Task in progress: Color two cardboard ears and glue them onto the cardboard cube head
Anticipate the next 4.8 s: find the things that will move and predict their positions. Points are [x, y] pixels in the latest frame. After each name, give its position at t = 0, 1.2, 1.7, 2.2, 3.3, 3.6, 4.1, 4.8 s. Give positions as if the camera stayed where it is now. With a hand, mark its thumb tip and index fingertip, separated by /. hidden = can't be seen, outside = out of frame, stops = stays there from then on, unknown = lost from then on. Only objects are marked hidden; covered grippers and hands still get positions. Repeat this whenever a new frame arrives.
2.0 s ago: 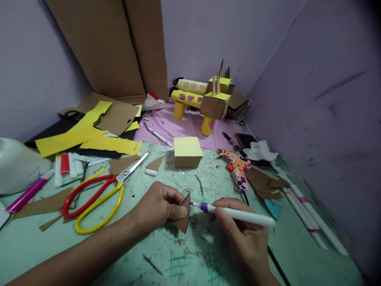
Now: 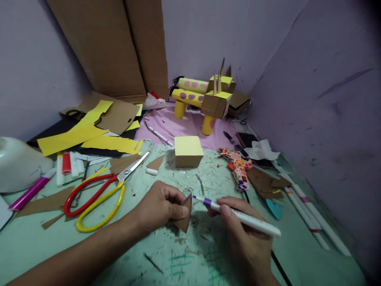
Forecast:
white marker with purple tip: [237, 215] [235, 223] [238, 230] [232, 237] [234, 239] [232, 237] [232, 238] [239, 221]
right hand: [221, 205]/[217, 206] [216, 214]/[212, 214] [218, 222]/[213, 224] [215, 233]/[211, 239] [214, 235]/[211, 241] [209, 232]/[206, 237] [210, 235]/[207, 240] [221, 212]/[216, 211]

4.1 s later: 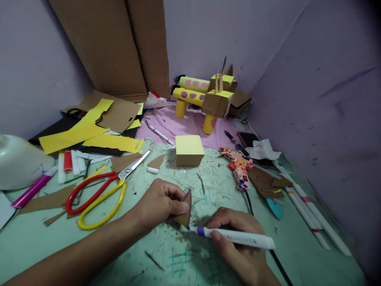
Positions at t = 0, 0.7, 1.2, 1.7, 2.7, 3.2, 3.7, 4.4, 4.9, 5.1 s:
white marker with purple tip: [232, 237] [240, 220] [237, 226] [250, 223] [235, 207] [232, 201] [261, 207] [226, 226] [223, 225] [230, 221]
triangular cardboard ear: [185, 211] [186, 212] [186, 213] [184, 205] [185, 190] stops
triangular cardboard ear: [157, 162] [157, 162] [157, 162] [157, 162] [191, 208] [194, 209] [191, 201] [190, 195] stops
left hand: [192, 209]/[185, 211] [191, 211]/[189, 211] [191, 211]/[189, 211] [181, 190]/[181, 194] [197, 208]/[186, 205] [198, 217]/[193, 219] [192, 205]/[189, 206] [189, 211]/[190, 207] stops
right hand: [211, 233]/[208, 238] [222, 211]/[216, 210] [217, 217]/[213, 218] [229, 212]/[226, 214] [214, 202]/[217, 186] [204, 195]/[211, 184] [237, 197]/[231, 184] [202, 216]/[196, 215] [201, 215]/[194, 214] [205, 211]/[199, 208]

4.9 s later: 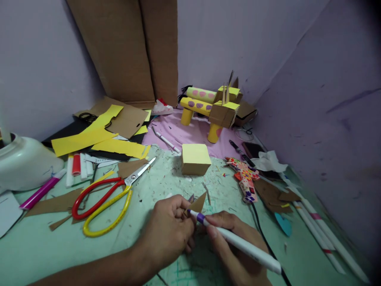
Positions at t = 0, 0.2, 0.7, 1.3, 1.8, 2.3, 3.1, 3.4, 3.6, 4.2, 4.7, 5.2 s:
white marker with purple tip: [234, 240] [241, 236] [230, 242] [237, 237] [238, 235] [248, 230] [250, 229] [245, 231] [247, 230] [249, 229] [250, 226] [252, 225]
left hand: [196, 221]/[196, 218] [197, 220]/[197, 219] [193, 224]/[196, 218] [196, 221]/[197, 219] [199, 220]/[196, 218] [201, 221]/[194, 219] [204, 220]/[195, 220] [206, 220]/[195, 220] [204, 221]/[194, 221] [208, 219]/[196, 221] stops
right hand: [210, 228]/[203, 226] [214, 223]/[208, 220] [206, 233]/[200, 229] [211, 228]/[203, 226] [213, 224]/[205, 222] [223, 216]/[216, 213] [224, 213]/[217, 211] [222, 216]/[213, 214] [223, 215]/[215, 212] [226, 212]/[219, 211] [227, 210]/[220, 208] [229, 208]/[222, 205]

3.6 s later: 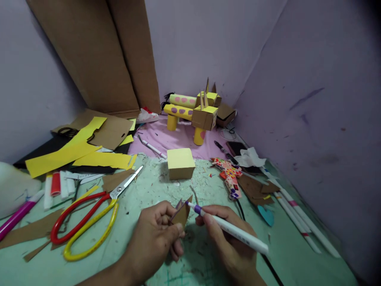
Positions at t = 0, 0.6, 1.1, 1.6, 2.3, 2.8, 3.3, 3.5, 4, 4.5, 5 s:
white marker with purple tip: [228, 227] [230, 226] [230, 224] [232, 222] [245, 218] [229, 225] [222, 230] [219, 233] [213, 237] [228, 212] [213, 223]
right hand: [206, 216]/[199, 214] [209, 213]/[203, 213] [209, 211]/[204, 210] [211, 209]/[206, 206] [218, 206]/[214, 204] [211, 212]/[201, 210] [204, 218]/[194, 214] [200, 223]/[189, 219] [193, 228]/[182, 227] [209, 206]/[209, 193] [188, 221]/[193, 209]

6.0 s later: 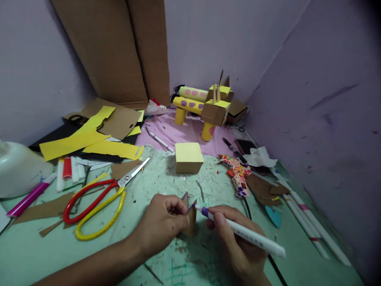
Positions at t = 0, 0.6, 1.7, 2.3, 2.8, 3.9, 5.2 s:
white marker with purple tip: [240, 230] [241, 225] [248, 222] [241, 219] [238, 221] [241, 228] [241, 229]
right hand: [216, 215]/[207, 215] [218, 212]/[210, 211] [227, 206]/[217, 205] [221, 207]/[218, 208] [219, 209]/[215, 210] [220, 217]/[215, 219] [221, 219]/[216, 222]

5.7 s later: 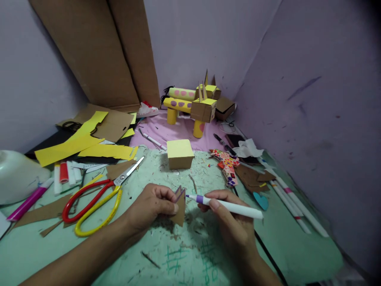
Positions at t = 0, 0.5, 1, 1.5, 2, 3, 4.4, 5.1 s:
white marker with purple tip: [225, 206] [220, 208] [219, 203] [217, 206] [227, 203] [221, 203] [223, 207] [222, 210]
right hand: [210, 199]/[204, 199] [206, 203]/[201, 208] [207, 200]/[203, 204] [206, 200]/[202, 208] [218, 197]/[214, 196] [206, 195]/[203, 195] [208, 199]/[204, 202] [206, 203]/[202, 207]

